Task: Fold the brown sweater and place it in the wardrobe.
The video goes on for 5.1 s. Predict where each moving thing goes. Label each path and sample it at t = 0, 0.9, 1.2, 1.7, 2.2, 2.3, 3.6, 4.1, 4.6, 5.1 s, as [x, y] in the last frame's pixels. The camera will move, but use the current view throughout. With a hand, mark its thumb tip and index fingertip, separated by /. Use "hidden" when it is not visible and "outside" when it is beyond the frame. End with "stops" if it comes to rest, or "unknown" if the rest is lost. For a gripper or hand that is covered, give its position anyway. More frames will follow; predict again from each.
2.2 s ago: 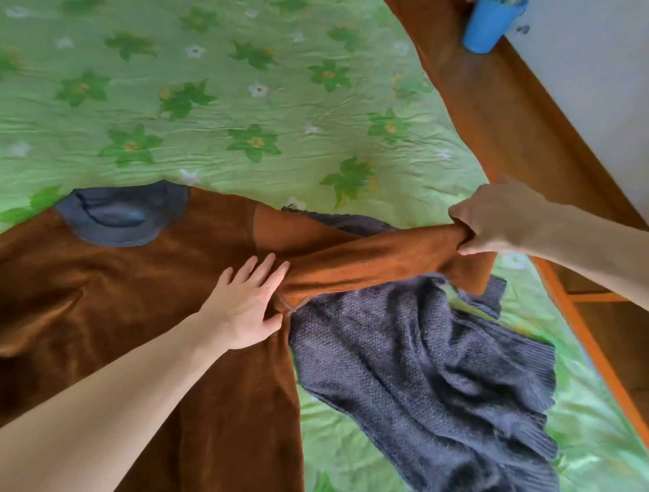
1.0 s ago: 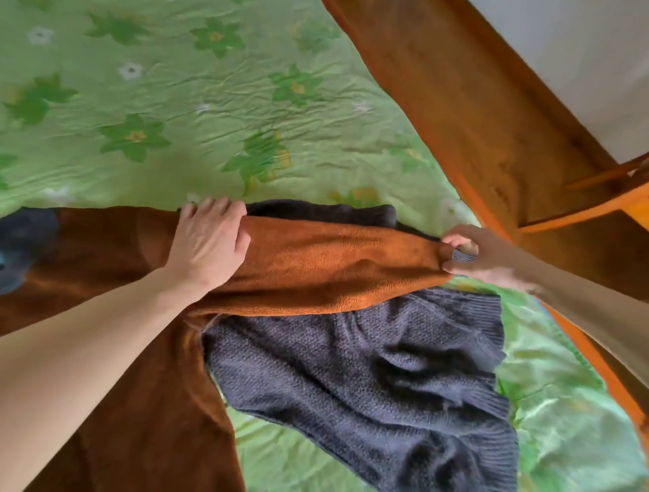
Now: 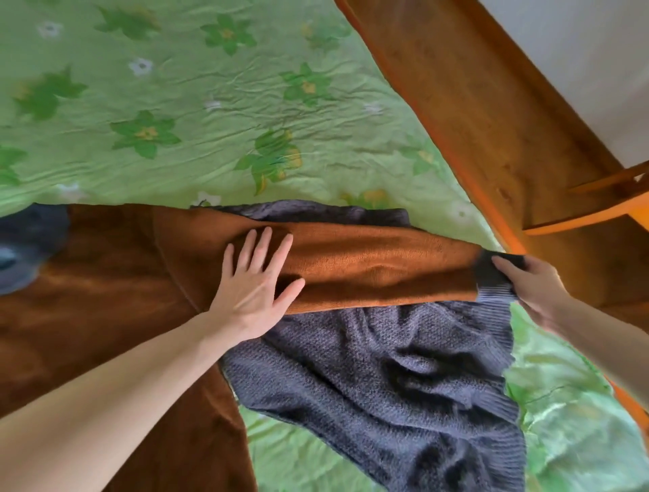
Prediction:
brown sweater with gray trim: [112, 325] outside outside [29, 446] [26, 434] [28, 436] outside outside outside outside
left hand: [301, 280]/[288, 234] [13, 321]/[29, 312] outside outside outside outside outside unknown
right hand: [493, 260]/[492, 264] [35, 379]/[14, 366] [161, 263]/[162, 238] [151, 237]/[167, 227] [92, 318]/[80, 273] [89, 315]/[84, 269] outside outside outside outside

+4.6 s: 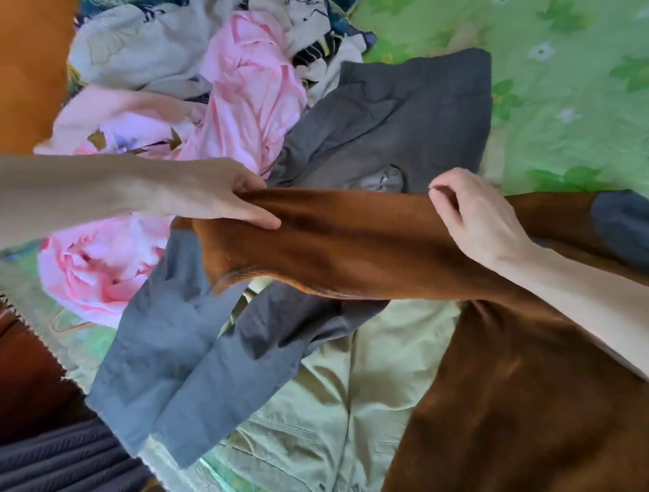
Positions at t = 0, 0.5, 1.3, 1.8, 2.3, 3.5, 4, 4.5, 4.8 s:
brown sweater with gray trim: [517, 355] [483, 307] [468, 287] [550, 345] outside outside [625, 392] [609, 411] [596, 423]
left hand: [282, 230]/[261, 230] [239, 204]/[203, 212] [199, 216]/[198, 225] [305, 225]/[315, 232] [504, 175]/[495, 211] [558, 218]/[523, 200] [560, 287]/[541, 244] [525, 307]/[517, 263] [498, 344]/[495, 299]
right hand: [438, 191]/[436, 186] [384, 260]/[399, 220] [308, 281]/[315, 242] [291, 303]/[334, 221] [626, 242]/[592, 225] outside outside outside outside

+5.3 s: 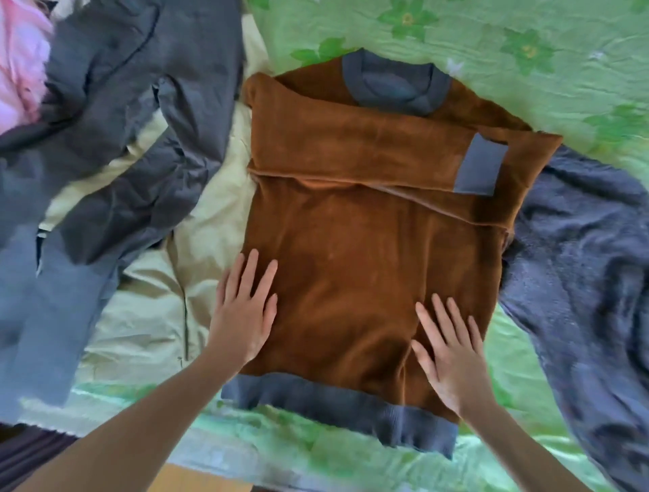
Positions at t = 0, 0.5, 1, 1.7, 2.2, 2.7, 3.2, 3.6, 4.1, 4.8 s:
brown sweater with gray trim: [370, 249] [369, 250] [370, 266] [383, 219] [384, 202] [385, 197] [382, 191] [380, 195] [376, 202] [376, 211]
left hand: [271, 293]/[269, 261] [256, 338]/[239, 344] [234, 354]/[232, 362] [230, 261]/[220, 276] [246, 221]/[254, 210] [296, 204]/[306, 183] [298, 138]/[299, 112] [310, 91]/[318, 60] [276, 105]/[284, 95] [300, 128]/[318, 103]
right hand: [416, 339]/[423, 304] [454, 398]/[456, 413] [488, 422]/[488, 441] [520, 325]/[524, 328] [482, 262]/[481, 258] [465, 238]/[478, 211] [470, 173]/[482, 155] [459, 105]/[469, 78] [487, 136]/[490, 128] [463, 159]/[465, 144]

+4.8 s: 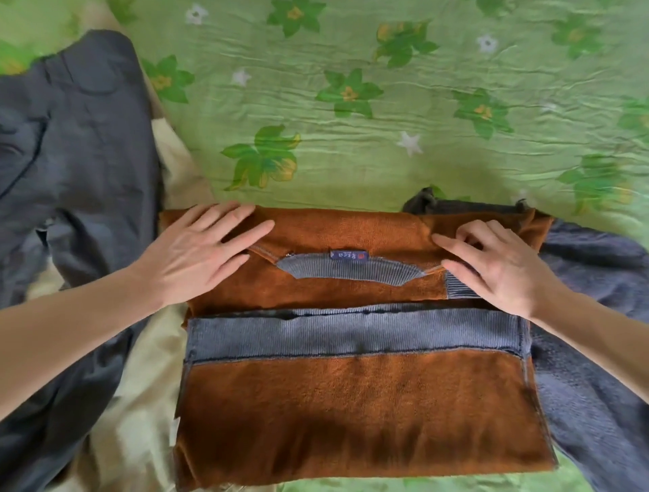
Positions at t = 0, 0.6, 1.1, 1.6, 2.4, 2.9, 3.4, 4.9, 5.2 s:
brown sweater with gray trim: [360, 340] [359, 341] [359, 339] [361, 342] [372, 333] [378, 292] [366, 257] [359, 257] [360, 258]
left hand: [246, 251]/[262, 215] [294, 281]/[295, 254] [253, 459]/[264, 395] [245, 490]/[248, 421] [196, 430]/[197, 403] [147, 254]/[167, 270] [164, 189]/[163, 218] [251, 251]/[241, 212] [257, 250]/[240, 210]
right hand: [448, 255]/[444, 232] [446, 241]/[459, 202] [465, 466]/[464, 401] [536, 452]/[513, 400] [566, 412]/[556, 404] [576, 253]/[564, 262] [529, 197]/[536, 210] [456, 252]/[485, 210] [458, 250]/[485, 209]

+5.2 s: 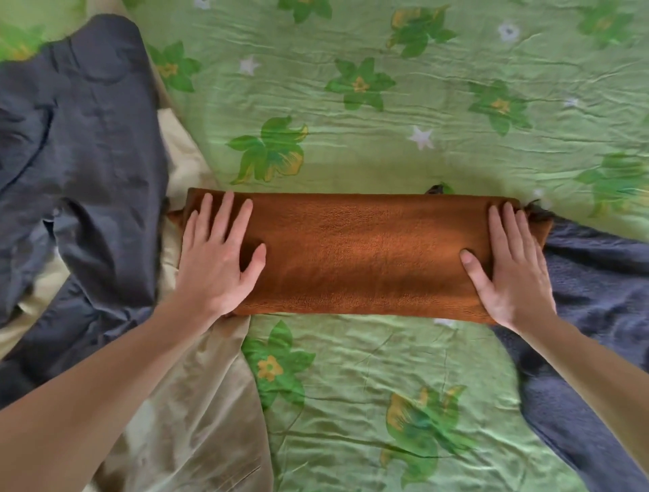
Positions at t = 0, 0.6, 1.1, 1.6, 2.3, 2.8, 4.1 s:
brown sweater with gray trim: [365, 256] [342, 253] [344, 254] [318, 249] [263, 251] [267, 249] hidden
left hand: [261, 245]/[245, 204] [397, 263]/[392, 213] [452, 284]/[445, 236] [433, 223]/[432, 209] [200, 225]/[173, 203] [243, 243]/[231, 201] unknown
right hand: [467, 251]/[497, 209] [476, 249]/[497, 211] [507, 258]/[524, 265] [465, 263]/[429, 232] [259, 248]/[289, 206] [304, 233]/[315, 196] unknown

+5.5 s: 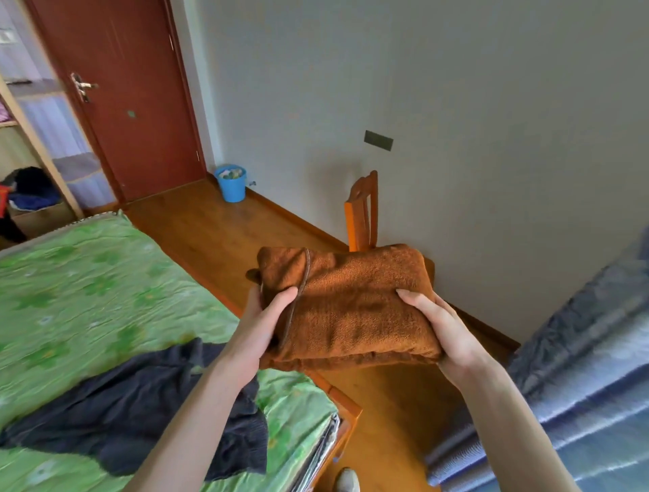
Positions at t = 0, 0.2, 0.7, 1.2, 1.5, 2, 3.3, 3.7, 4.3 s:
brown sweater with gray trim: [347, 306] [363, 264] [349, 201] [319, 166] [294, 150] [233, 124] [113, 90] [50, 86] outside
left hand: [295, 283]/[282, 274] [321, 244]/[307, 238] [318, 187]/[301, 191] [296, 160]/[283, 164] [274, 141]/[261, 152] [215, 117]/[199, 124] [93, 81]/[81, 91] [24, 79]/[17, 88] outside
right hand: [396, 291]/[401, 282] [404, 250]/[406, 257] [377, 190]/[378, 194] [334, 152]/[331, 155] [307, 135]/[300, 139] [245, 110]/[241, 117] [120, 77]/[119, 87] [55, 73]/[58, 83] outside

